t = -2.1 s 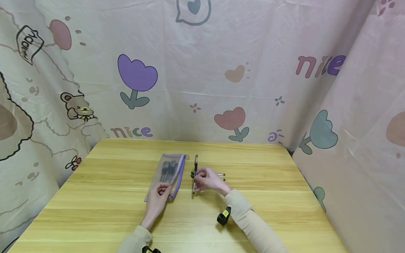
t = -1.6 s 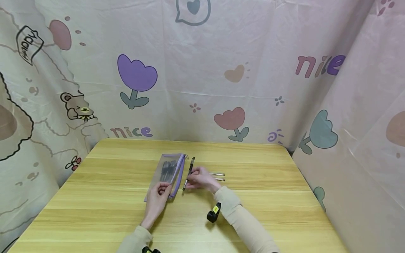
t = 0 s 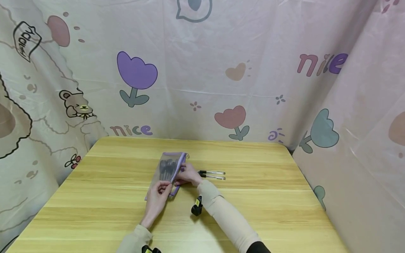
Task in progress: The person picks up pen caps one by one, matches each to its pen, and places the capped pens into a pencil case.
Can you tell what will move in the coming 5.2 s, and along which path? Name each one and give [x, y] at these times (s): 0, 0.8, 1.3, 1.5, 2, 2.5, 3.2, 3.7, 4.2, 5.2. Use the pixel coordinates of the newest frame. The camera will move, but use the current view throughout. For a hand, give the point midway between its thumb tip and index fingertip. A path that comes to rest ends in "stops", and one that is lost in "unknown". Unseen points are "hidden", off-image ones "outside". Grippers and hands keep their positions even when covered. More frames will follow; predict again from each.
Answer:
right hand: [168, 174] [185, 177] [209, 181] [213, 181] [212, 180] [212, 179] [210, 178] [210, 178] [211, 180] [211, 181]

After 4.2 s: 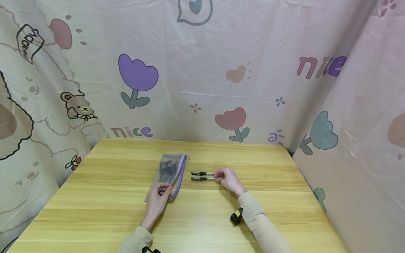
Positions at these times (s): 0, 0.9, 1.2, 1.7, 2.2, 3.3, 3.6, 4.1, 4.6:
clear pen with black cap: [208, 179] [208, 181] [207, 179] [204, 176] [203, 173] [196, 175] [191, 175] [179, 177] [176, 177]
right hand: [211, 181] [211, 183] [210, 183] [206, 181] [201, 180] [191, 180] [186, 179] [175, 177] [170, 177]

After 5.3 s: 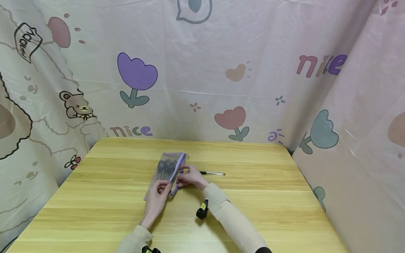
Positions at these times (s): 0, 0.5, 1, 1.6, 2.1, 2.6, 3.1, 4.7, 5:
clear pen with black cap: [208, 173] [208, 173] [208, 173] [208, 173] [208, 173] [208, 173] [208, 173] [201, 174] [196, 174]
right hand: [172, 175] [194, 176] [205, 174] [204, 175] [204, 176] [204, 176] [203, 176] [195, 176] [190, 176]

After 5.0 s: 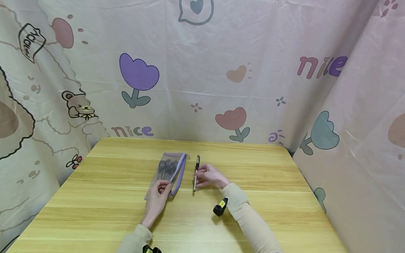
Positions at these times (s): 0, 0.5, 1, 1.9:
clear pen with black cap: [196, 174] [182, 175] [177, 176] hidden
right hand: [190, 176] [178, 176] [173, 177] [198, 170]

